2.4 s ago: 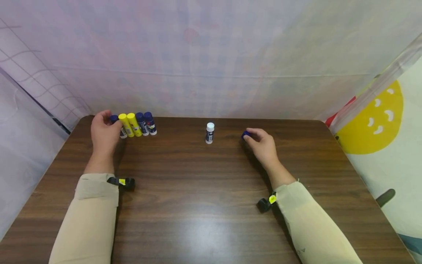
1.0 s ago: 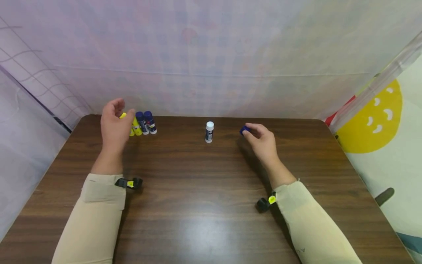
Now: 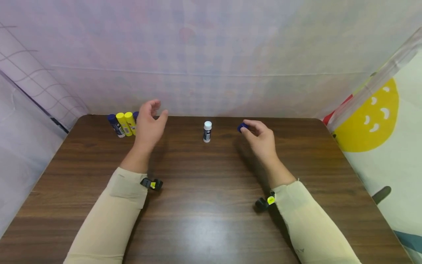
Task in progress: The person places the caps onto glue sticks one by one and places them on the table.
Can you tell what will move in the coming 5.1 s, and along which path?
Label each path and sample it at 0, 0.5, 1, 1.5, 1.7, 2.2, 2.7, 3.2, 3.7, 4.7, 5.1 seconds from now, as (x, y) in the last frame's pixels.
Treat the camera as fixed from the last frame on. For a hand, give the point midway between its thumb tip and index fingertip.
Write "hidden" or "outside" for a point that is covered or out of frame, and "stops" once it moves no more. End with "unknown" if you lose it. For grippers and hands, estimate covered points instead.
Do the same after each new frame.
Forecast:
left hand: (171, 107) (188, 110) (204, 116) (213, 120) (214, 121) (215, 125) stops

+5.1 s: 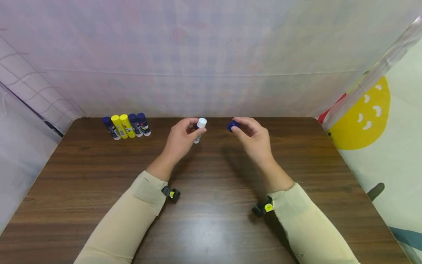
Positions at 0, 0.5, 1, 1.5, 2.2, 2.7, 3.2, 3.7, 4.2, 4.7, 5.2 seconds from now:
blue and white glue stick: (200, 131) (201, 131) (205, 134) (210, 137) stops
dark blue glue stick cap: (232, 126) (232, 126) (231, 126) (229, 127) (224, 130) (224, 131) stops
left hand: (210, 126) (212, 125) (216, 129) (223, 134) (226, 138) stops
right hand: (238, 124) (238, 124) (237, 123) (236, 125) (232, 128) (231, 128) stops

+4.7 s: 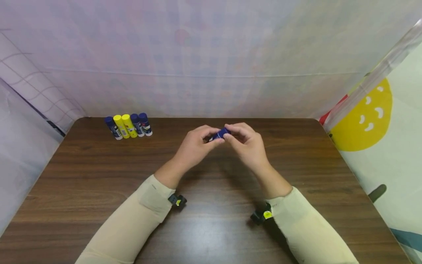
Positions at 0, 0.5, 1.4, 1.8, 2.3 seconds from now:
blue and white glue stick: (212, 138) (212, 139) (189, 131) (175, 130) hidden
dark blue glue stick cap: (223, 133) (223, 132) (197, 123) (180, 119) hidden
left hand: (229, 137) (228, 137) (202, 127) (189, 123) unknown

